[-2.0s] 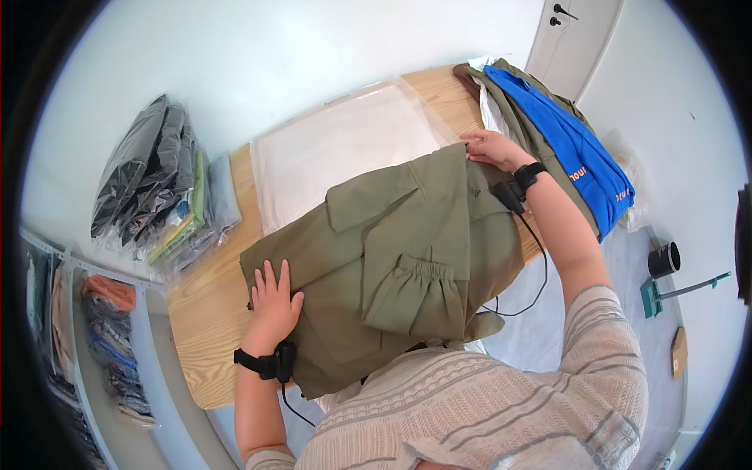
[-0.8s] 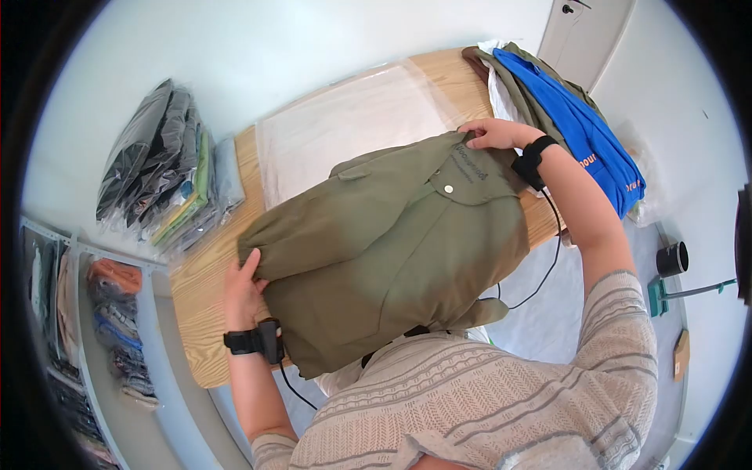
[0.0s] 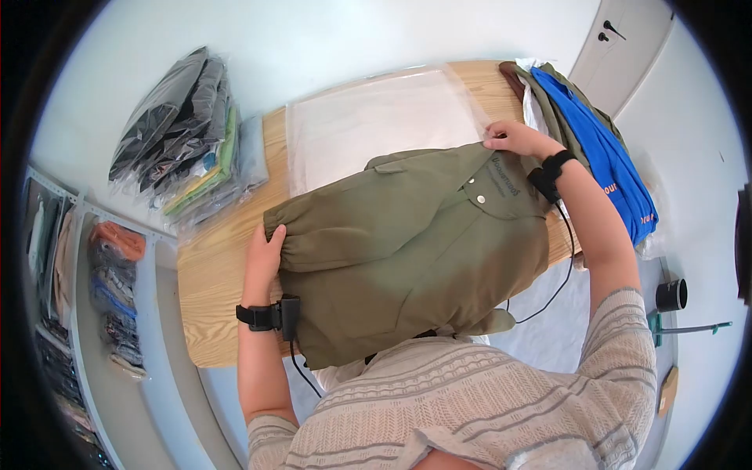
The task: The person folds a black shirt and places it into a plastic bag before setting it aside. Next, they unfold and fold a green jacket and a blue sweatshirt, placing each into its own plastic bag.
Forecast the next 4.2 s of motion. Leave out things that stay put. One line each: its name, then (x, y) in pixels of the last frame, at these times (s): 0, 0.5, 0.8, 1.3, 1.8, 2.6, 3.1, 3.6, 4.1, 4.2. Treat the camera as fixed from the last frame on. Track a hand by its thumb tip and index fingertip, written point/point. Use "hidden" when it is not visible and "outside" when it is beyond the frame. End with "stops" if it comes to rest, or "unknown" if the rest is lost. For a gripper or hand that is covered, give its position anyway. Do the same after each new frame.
olive green jacket: (405, 244) (402, 246) (406, 248) (382, 215) (386, 207) (394, 212) (388, 195) (394, 188) (402, 185) (402, 185)
left hand: (280, 224)/(279, 224) (275, 223)/(257, 209) (289, 234)/(270, 206) (255, 203)/(237, 193) (280, 260)/(273, 223) (285, 309)/(285, 298) (257, 236)/(251, 226) (336, 275)/(336, 249) (414, 229)/(421, 216) (412, 214)/(417, 193)
right hand: (486, 140)/(493, 142) (478, 145)/(478, 132) (456, 170)/(458, 145) (448, 124)/(449, 107) (483, 179)/(473, 152) (502, 297)/(494, 291) (489, 126)/(472, 136) (497, 222)/(504, 210) (475, 229)/(471, 200) (499, 197)/(500, 165)

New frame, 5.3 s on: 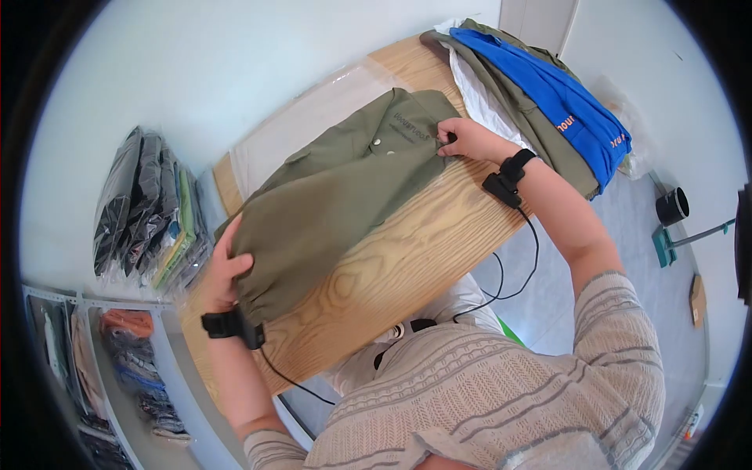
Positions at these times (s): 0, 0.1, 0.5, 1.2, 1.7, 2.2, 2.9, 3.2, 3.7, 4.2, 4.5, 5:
olive green jacket: (338, 197) (337, 198) (332, 198) (331, 192) (317, 204) (319, 202) (345, 266) (342, 260) (329, 269) (325, 273) (324, 274) (330, 266)
clear plastic bag: (305, 117) (305, 117) (305, 117) (305, 117) (305, 117) (305, 117) (305, 117) (305, 117) (311, 151) (313, 151) (314, 149) (318, 140)
left hand: (250, 253)/(250, 209) (252, 272)/(244, 231) (226, 255)/(215, 234) (288, 276)/(278, 245) (243, 275)/(218, 272) (240, 251)/(243, 248) (264, 337)/(248, 322) (267, 336)/(254, 322) (268, 339)/(251, 327) stops
right hand: (441, 154)/(451, 142) (441, 153)/(450, 143) (442, 154)/(451, 143) (432, 142)/(420, 133) (339, 209)/(323, 187) unknown

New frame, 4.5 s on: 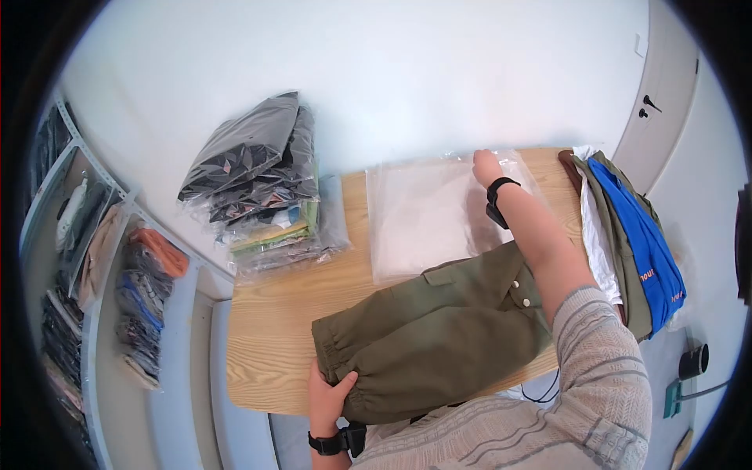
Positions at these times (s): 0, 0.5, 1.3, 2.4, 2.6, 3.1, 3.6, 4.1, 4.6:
olive green jacket: (432, 333) (442, 329) (423, 363) (540, 325) (532, 324) (518, 322) (507, 316) (503, 326) (496, 341)
left hand: (355, 372)/(335, 353) (354, 373)/(335, 351) (312, 392)/(304, 374) (526, 338)/(531, 304) (509, 360)/(514, 324) (498, 359)/(492, 320) (496, 361)/(488, 322) (483, 373)/(484, 336) (447, 405)/(470, 383)
right hand: (472, 165)/(474, 157) (452, 253)/(446, 233) (439, 387)/(436, 352) (500, 342)/(478, 333) (500, 330)/(478, 323) (562, 328)/(543, 324) (572, 315)/(566, 302) (541, 372)/(521, 352) (530, 387)/(517, 367)

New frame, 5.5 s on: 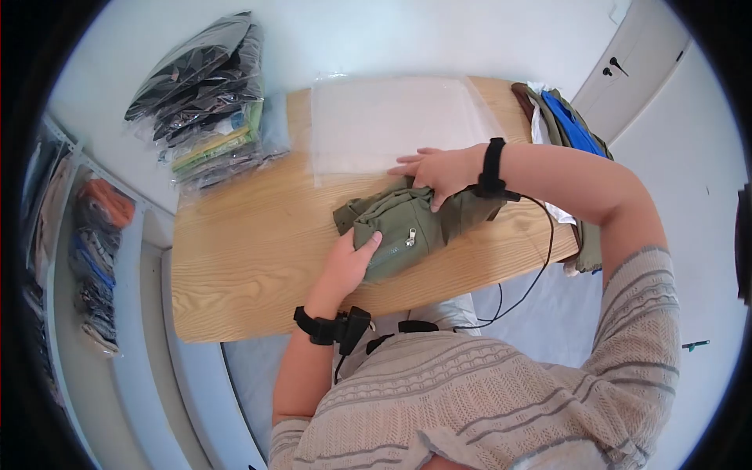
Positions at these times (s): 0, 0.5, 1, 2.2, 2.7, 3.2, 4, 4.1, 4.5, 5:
olive green jacket: (414, 223) (419, 230) (465, 218) (550, 227) (557, 227) (566, 229) (478, 245) (478, 238) (464, 229) (452, 196)
clear plastic bag: (397, 120) (397, 120) (397, 120) (401, 192) (404, 191) (404, 186) (400, 170) (400, 165) (395, 154) (401, 122)
left hand: (380, 233)/(376, 227) (381, 240)/(368, 231) (338, 230)/(319, 197) (421, 240)/(422, 225) (389, 255)/(391, 222) (391, 261)/(397, 231) (386, 234)/(408, 196) (385, 230)/(407, 191) (420, 225)/(446, 188) (402, 238)/(391, 183)
right hand: (438, 211)/(421, 197) (442, 226)/(427, 214) (487, 243)/(473, 217) (554, 243)/(549, 233) (567, 239)/(571, 225) (566, 262)/(574, 241) (507, 272)/(497, 250) (508, 265)/(500, 245) (484, 245)/(481, 226) (462, 220)/(461, 198)

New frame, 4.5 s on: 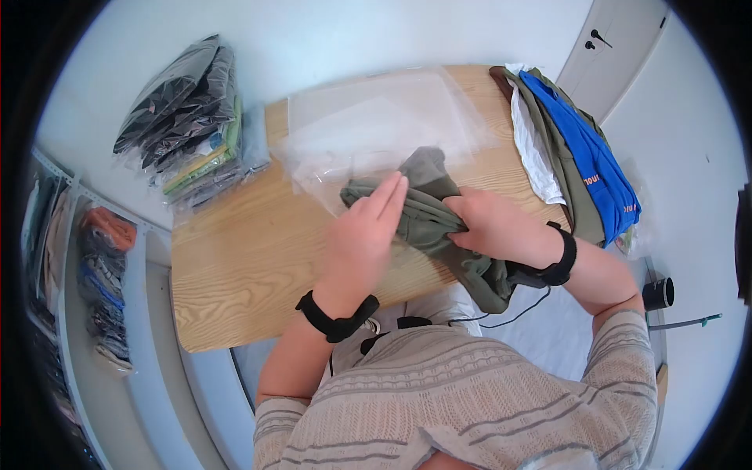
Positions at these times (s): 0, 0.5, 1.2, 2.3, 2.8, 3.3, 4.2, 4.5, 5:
olive green jacket: (432, 221) (416, 189) (407, 186) (360, 225) (360, 216) (351, 206) (325, 169) (323, 175) (334, 173)
clear plastic bag: (370, 153) (373, 118) (379, 165) (359, 213) (354, 206) (350, 201) (341, 192) (334, 198) (348, 191)
left hand: (382, 222)/(403, 182) (369, 237)/(348, 184) (378, 281)/(362, 240) (341, 311)/(307, 284) (355, 321)/(336, 297) (397, 312)/(404, 292) (394, 311)/(403, 291) (323, 322)/(331, 303) (318, 257)/(323, 218)
right hand: (455, 236)/(451, 216) (424, 213)/(424, 190) (411, 185)/(414, 160) (400, 295)/(374, 249) (375, 266)/(349, 240) (385, 262)/(347, 245) (356, 224)/(324, 205) (421, 261)/(393, 254) (402, 199)/(384, 177)

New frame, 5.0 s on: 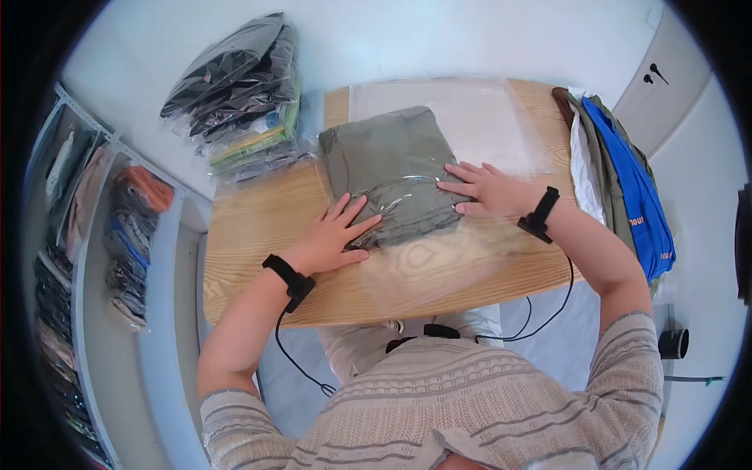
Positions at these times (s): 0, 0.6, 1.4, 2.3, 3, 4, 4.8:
olive green jacket: (394, 174) (399, 180) (403, 206) stops
clear plastic bag: (405, 194) (406, 202) (405, 228) (405, 218) (400, 212) (397, 210) (392, 207)
left hand: (364, 255)/(375, 217) (351, 264)/(333, 227) (327, 305)/(342, 285) (322, 275)/(330, 281) (318, 254)/(322, 267) (345, 278)/(341, 250) (379, 260)/(378, 227)
right hand: (458, 211)/(442, 185) (492, 232)/(485, 197) (491, 273)/(474, 254) (491, 258)/(482, 262) (482, 235)/(483, 256) (392, 277)/(383, 247) (416, 252)/(405, 228)

